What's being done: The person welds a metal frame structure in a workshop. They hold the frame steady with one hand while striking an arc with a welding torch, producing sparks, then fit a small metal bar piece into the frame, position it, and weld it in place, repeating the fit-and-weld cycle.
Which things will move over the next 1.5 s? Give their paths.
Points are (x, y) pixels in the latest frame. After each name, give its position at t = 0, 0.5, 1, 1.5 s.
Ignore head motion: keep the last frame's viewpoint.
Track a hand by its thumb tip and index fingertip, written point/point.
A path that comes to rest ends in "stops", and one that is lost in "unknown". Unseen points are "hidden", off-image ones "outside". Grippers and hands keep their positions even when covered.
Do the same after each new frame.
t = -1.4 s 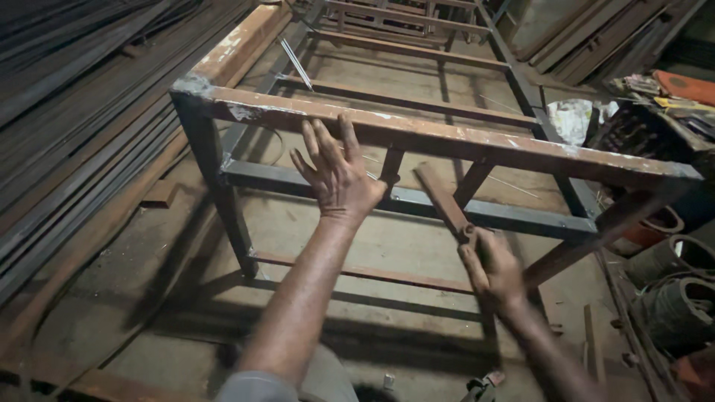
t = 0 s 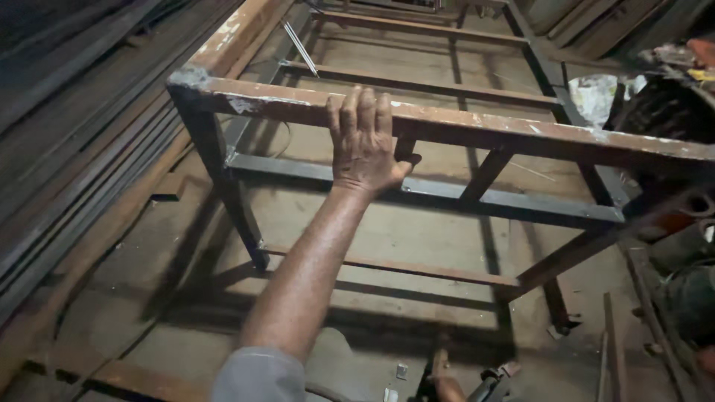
short rusty metal bar: (439, 362) (423, 388) stops
welding electrode holder: (489, 383) (489, 383) (480, 391) (491, 351)
left hand: (411, 161)/(382, 93) (415, 158)/(387, 86) (393, 156)/(376, 87) (378, 159)/(370, 90)
right hand: (411, 350)/(414, 360) (448, 362)/(471, 351) (463, 356)/(474, 371) (504, 344)/(500, 343)

